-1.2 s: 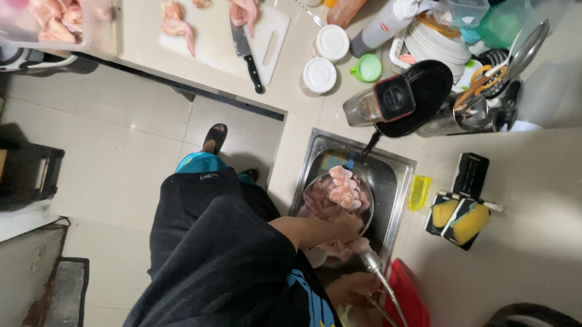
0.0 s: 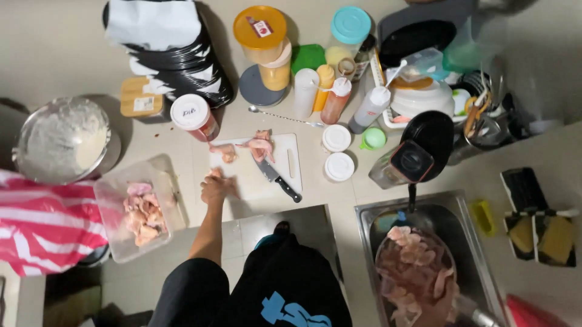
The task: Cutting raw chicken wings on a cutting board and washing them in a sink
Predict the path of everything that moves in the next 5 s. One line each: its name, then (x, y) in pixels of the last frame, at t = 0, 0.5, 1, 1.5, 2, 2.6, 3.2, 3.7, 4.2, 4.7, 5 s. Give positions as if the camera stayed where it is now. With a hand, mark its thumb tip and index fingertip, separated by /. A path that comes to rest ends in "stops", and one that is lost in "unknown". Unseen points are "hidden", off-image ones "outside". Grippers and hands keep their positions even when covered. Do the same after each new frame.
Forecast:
raw chicken wing: (218, 178) (240, 187) (412, 258) (466, 303) (458, 301) (461, 308) (451, 294) (429, 272) (365, 239) (230, 189) (226, 179)
raw chicken wing: (443, 282) (439, 291) (445, 306) outside outside (450, 324) (457, 317) (453, 312) (436, 285) (256, 184) (244, 177)
left hand: (239, 196)/(208, 183) (242, 188)/(244, 186) (413, 266)/(410, 261) (467, 312)/(458, 310) (452, 299)/(446, 296) (456, 295)/(446, 292) (447, 285)/(442, 281) (424, 268)/(427, 264) (364, 238)/(366, 236) (233, 191)/(231, 193) (221, 182)/(222, 180)
right hand: (438, 281)/(450, 274) (442, 286)/(443, 299) (457, 308)/(452, 299) outside/(464, 326) outside (453, 314)/(449, 308) (458, 300)/(453, 296) (455, 303)/(456, 301) (427, 274)/(443, 287) (249, 186)/(262, 176) (244, 177)/(252, 170)

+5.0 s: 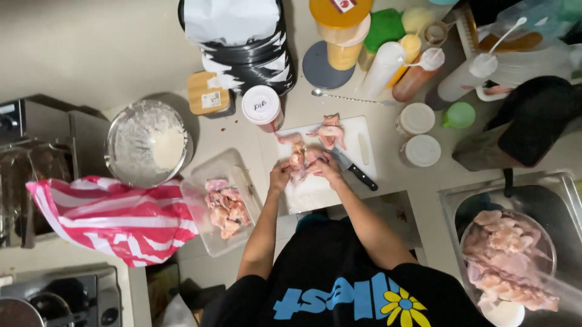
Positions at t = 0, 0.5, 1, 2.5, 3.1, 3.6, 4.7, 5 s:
raw chicken wing: (291, 139) (286, 137) (301, 135) (552, 283) (536, 286) (425, 203) (283, 132) (283, 132)
left hand: (293, 165)/(292, 163) (281, 139)/(281, 130) (301, 141)/(296, 137) (328, 298)/(333, 297) (309, 270)/(311, 265) (349, 203)/(346, 199) (332, 134)/(335, 120) (333, 123)/(328, 116)
right hand: (315, 158)/(322, 150) (331, 164)/(332, 157) (409, 239)/(409, 233) (574, 275)/(560, 270) (532, 274)/(544, 272) (430, 197)/(432, 195) (481, 281)/(476, 281) (492, 297)/(487, 294)

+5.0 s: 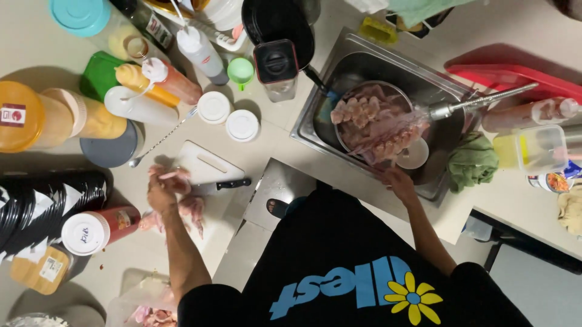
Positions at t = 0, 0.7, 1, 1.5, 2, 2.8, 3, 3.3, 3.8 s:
raw chicken wing: (176, 180) (361, 152) (401, 137) (405, 127) (405, 126) (415, 123) (416, 122) (427, 135) (433, 142)
raw chicken wing: (172, 181) (172, 181) (172, 181) (175, 185) (177, 179) (258, 164) (331, 146) (385, 127) (401, 113)
left hand: (175, 176)/(166, 176) (351, 166)/(350, 148) (268, 183)/(265, 172) (176, 197)/(175, 197) (186, 181)/(169, 178) (265, 165)/(263, 157) (338, 144)/(331, 144) (389, 130)/(378, 124) (408, 120)/(399, 117)
right hand: (388, 172)/(387, 171) (360, 149)/(352, 150) (394, 129)/(395, 133) (406, 114)/(406, 115) (401, 116)/(405, 115) (405, 118)/(405, 117) (411, 116)/(410, 122) (423, 122)/(421, 123) (434, 136)/(425, 140)

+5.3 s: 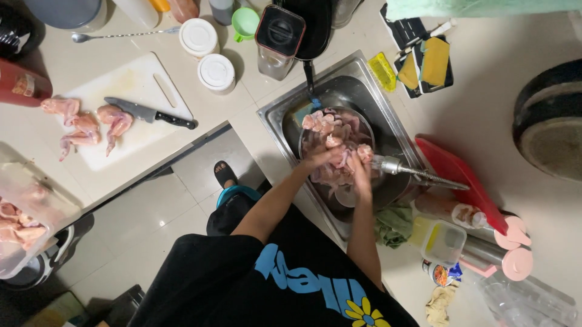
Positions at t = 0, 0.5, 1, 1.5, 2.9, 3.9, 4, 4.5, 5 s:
black-handled kitchen knife: (156, 114) (156, 114) (156, 114) (156, 114) (154, 115) (166, 121) (169, 120) (158, 118) (129, 116)
raw chicken wing: (335, 147) (338, 154) (319, 144) (345, 151) (83, 88) (86, 79) (128, 95) (157, 115) (182, 119)
left hand: (353, 148)/(342, 145) (345, 156)/(337, 149) (324, 148)/(314, 142) (344, 158)/(339, 137) (84, 94)/(78, 95) (90, 96)/(86, 96) (121, 101)/(124, 107) (151, 120)/(152, 129) (174, 130)/(175, 137)
right hand: (353, 150)/(355, 150) (358, 165)/(364, 164) (418, 146)/(416, 146) (394, 180)/(400, 175) (168, 122)/(171, 110) (175, 129)/(184, 130) (173, 128)/(184, 129) (165, 129)/(174, 126) (146, 130)/(154, 124)

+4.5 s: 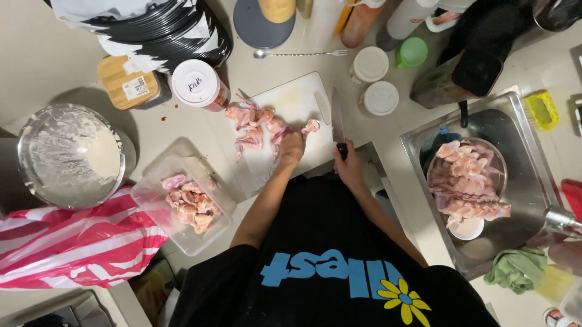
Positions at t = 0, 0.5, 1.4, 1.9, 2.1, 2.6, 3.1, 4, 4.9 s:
black-handled kitchen knife: (340, 139) (316, 135) (322, 141) (318, 142) (320, 143) (318, 144) (343, 148) (325, 148) (334, 150)
raw chicken wing: (309, 128) (317, 130) (313, 132) (309, 132) (309, 133) (309, 131) (322, 121) (183, 191) hidden
left hand: (306, 132)/(300, 139) (309, 140)/(306, 146) (309, 138)/(304, 138) (302, 142)/(297, 137) (304, 142)/(298, 141) (301, 137)/(296, 136) (323, 132)/(333, 123) (193, 193)/(182, 189) (282, 129)/(283, 114)
right hand: (334, 147)/(337, 144) (318, 146)/(321, 140) (324, 155)/(325, 151) (318, 151)/(320, 146) (319, 152)/(321, 149) (320, 157)/(324, 153) (341, 155)/(342, 160) (325, 153)/(330, 154) (334, 159)/(338, 157)

